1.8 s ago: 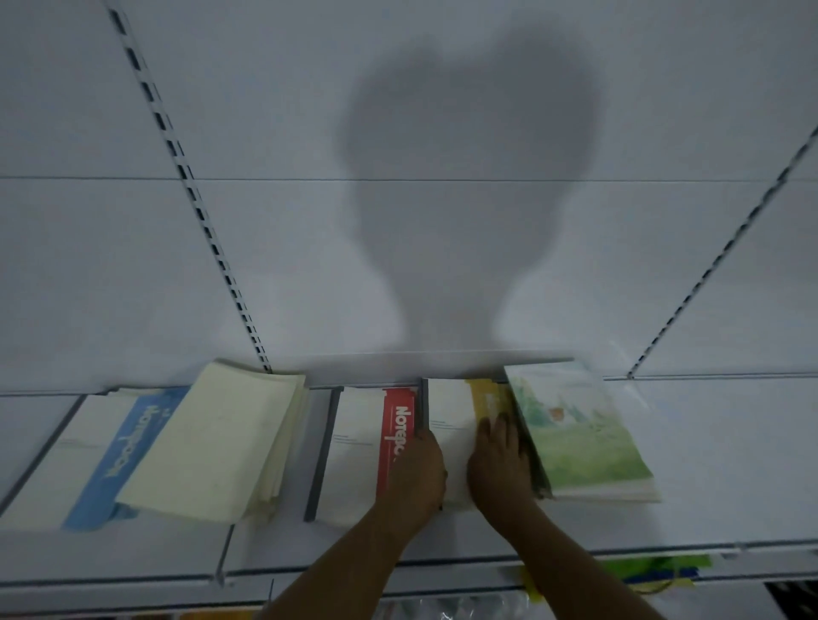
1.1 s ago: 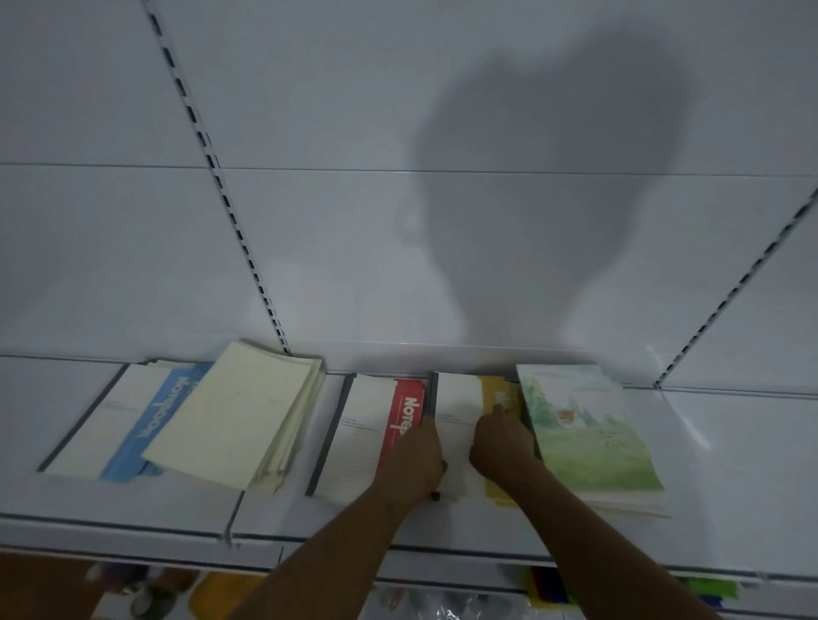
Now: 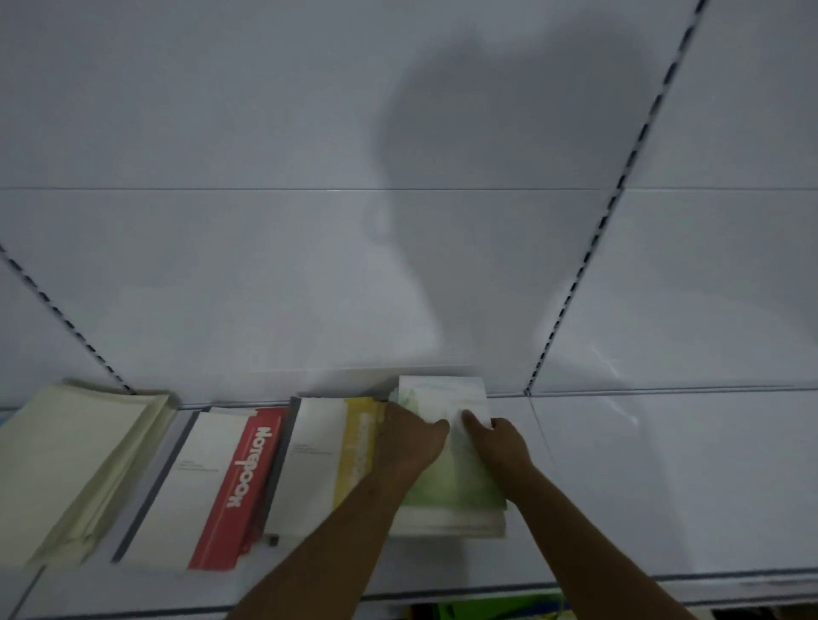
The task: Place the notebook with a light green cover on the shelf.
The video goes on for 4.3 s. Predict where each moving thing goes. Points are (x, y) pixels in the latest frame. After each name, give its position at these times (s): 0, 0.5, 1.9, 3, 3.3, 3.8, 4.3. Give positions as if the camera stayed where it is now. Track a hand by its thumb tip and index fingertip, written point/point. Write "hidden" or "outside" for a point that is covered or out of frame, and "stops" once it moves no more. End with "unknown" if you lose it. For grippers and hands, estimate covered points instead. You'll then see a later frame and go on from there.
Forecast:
stack of light green notebooks: (447, 456) (463, 460) (493, 449) (498, 432) (503, 431) (497, 430) (502, 437)
left hand: (447, 418)/(389, 402) (476, 421)/(432, 434) (501, 492)/(455, 387) (499, 455)/(444, 369) (516, 460)/(451, 371) (490, 462)/(448, 379) (492, 450)/(470, 403)
right hand: (462, 408)/(477, 431) (484, 423)/(486, 445) (504, 473)/(520, 401) (513, 448)/(523, 393) (518, 450)/(516, 405) (509, 452)/(513, 405) (527, 424)/(518, 414)

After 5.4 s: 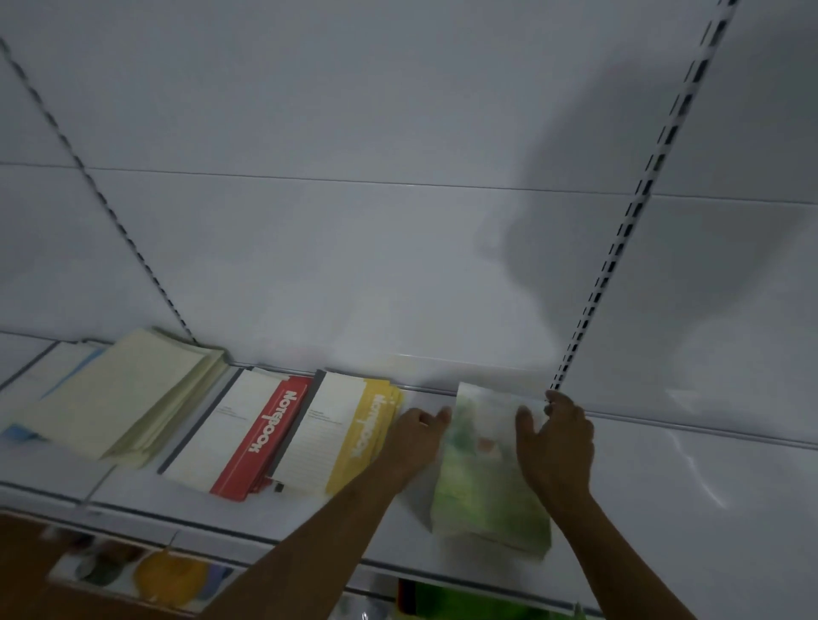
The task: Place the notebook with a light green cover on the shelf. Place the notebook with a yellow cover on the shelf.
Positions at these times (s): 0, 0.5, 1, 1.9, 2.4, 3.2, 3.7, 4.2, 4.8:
stack of yellow-striped notebooks: (337, 433) (336, 440) (339, 445) (345, 419) (343, 422) (352, 415) (354, 413) (364, 439) (357, 441)
left hand: (452, 408)/(437, 428) (335, 407)/(307, 369) (335, 428)/(317, 399) (326, 429)/(322, 372) (327, 427)/(319, 381) (332, 422)/(330, 387) (326, 396)/(332, 393) (317, 426)/(325, 432) (315, 415)/(312, 405)
right hand: (523, 407)/(549, 392) (346, 414)/(394, 403) (353, 415)/(359, 429) (358, 433)/(376, 389) (356, 441)/(363, 405) (358, 442)/(362, 422) (376, 429)/(365, 422) (382, 450)/(391, 452) (333, 416)/(358, 393)

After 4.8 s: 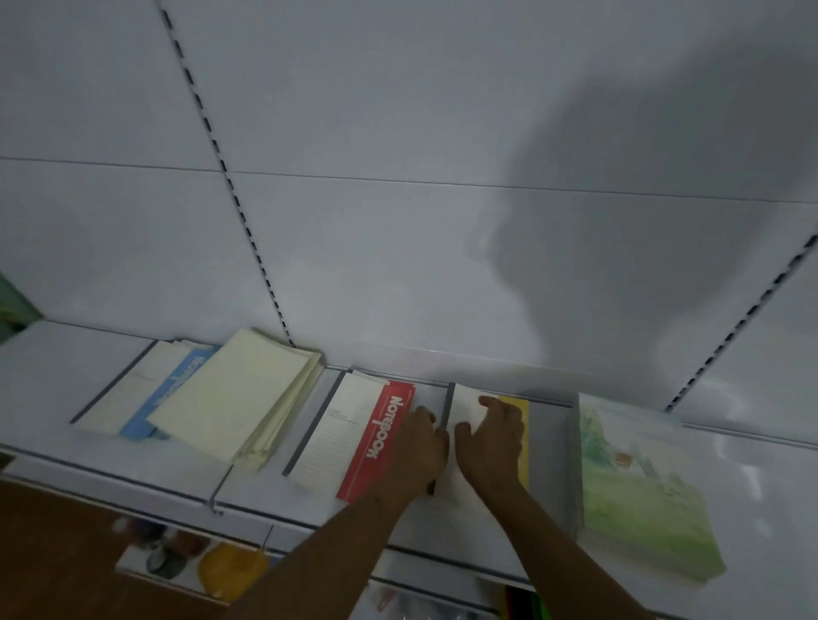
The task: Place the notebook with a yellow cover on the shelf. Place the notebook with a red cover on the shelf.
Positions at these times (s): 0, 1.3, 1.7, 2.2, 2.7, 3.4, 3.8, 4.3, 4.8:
stack of red-striped notebooks: (353, 433) (359, 416) (370, 414) (367, 405) (369, 409) (374, 397) (367, 421) (368, 436) (369, 435)
left hand: (440, 422)/(431, 411) (335, 382)/(336, 379) (348, 410)/(342, 369) (348, 408)/(342, 372) (347, 420)/(344, 376) (327, 402)/(336, 375) (328, 409)/(336, 409) (332, 415)/(332, 410) (215, 358)/(213, 348)
right hand: (464, 424)/(483, 401) (388, 388)/(384, 389) (388, 423)/(402, 384) (382, 402)/(385, 384) (384, 406)/(381, 388) (395, 407)/(391, 392) (395, 420)/(386, 430) (372, 435)/(405, 422) (290, 406)/(314, 399)

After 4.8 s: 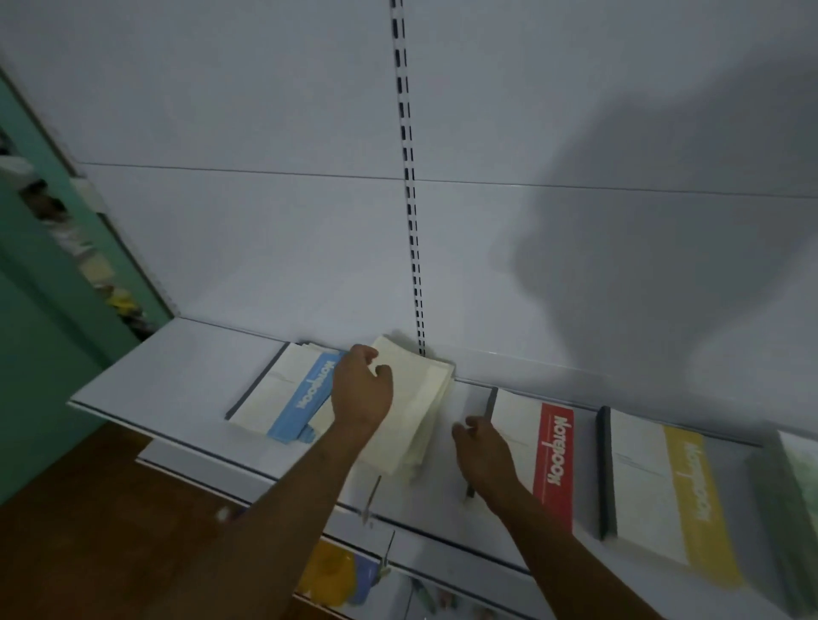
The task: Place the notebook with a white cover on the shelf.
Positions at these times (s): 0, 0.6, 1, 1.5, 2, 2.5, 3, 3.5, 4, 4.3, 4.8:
stack of plain white notebooks: (389, 404) (395, 411) (396, 422) (395, 382) (398, 393) (407, 393) (413, 386) (404, 380) (406, 380) (412, 384) (414, 381)
left hand: (381, 367)/(375, 356) (384, 373)/(375, 381) (382, 380)/(380, 390) (349, 385)/(366, 341) (339, 418)/(360, 365) (353, 420)/(367, 354) (365, 416)/(363, 341) (341, 369)/(364, 330) (361, 330)/(376, 346) (362, 334)/(383, 356) (363, 339)/(381, 355)
right hand: (455, 422)/(469, 415) (397, 386)/(424, 401) (398, 397)/(406, 404) (382, 402)/(430, 353) (367, 423)/(403, 379) (368, 407)/(414, 376) (389, 412)/(415, 371) (390, 410)/(420, 367) (439, 361)/(425, 361) stops

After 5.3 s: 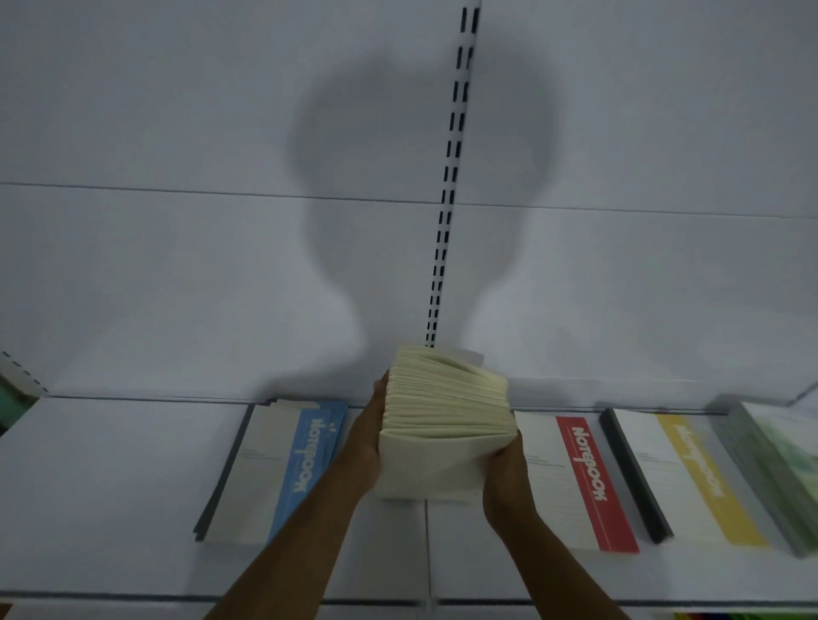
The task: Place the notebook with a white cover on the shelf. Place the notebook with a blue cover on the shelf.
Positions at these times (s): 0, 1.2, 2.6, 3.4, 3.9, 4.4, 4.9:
stack of plain white notebooks: (445, 422) (450, 472) (445, 466) stops
stack of blue-striped notebooks: (271, 472) (271, 472) (270, 474) (278, 496) (270, 444) (252, 461) (246, 466)
left hand: (386, 376)/(412, 393) (438, 435)/(430, 455) (354, 413)/(351, 425) (270, 456)/(261, 456) (211, 374)/(258, 396) (204, 384)/(229, 375) (202, 390)/(235, 395)
right hand: (504, 417)/(484, 406) (509, 415)/(499, 441) (409, 397)/(415, 375) (301, 450)/(316, 460) (295, 429)/(297, 416) (310, 397)/(285, 414) (314, 407)/(285, 426)

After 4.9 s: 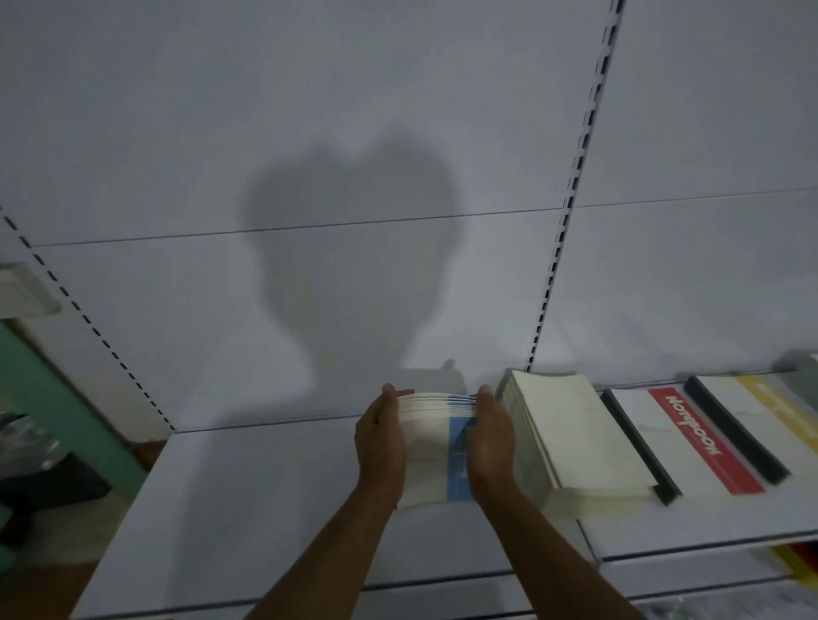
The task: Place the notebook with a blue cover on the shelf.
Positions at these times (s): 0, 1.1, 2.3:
stack of blue-striped notebooks: (435, 450) (433, 448) (417, 448)
left hand: (385, 388)/(412, 390) (371, 397)/(414, 390) (374, 427)/(387, 445)
right hand: (482, 391)/(461, 411) (492, 390)/(468, 407) (450, 420)/(449, 434)

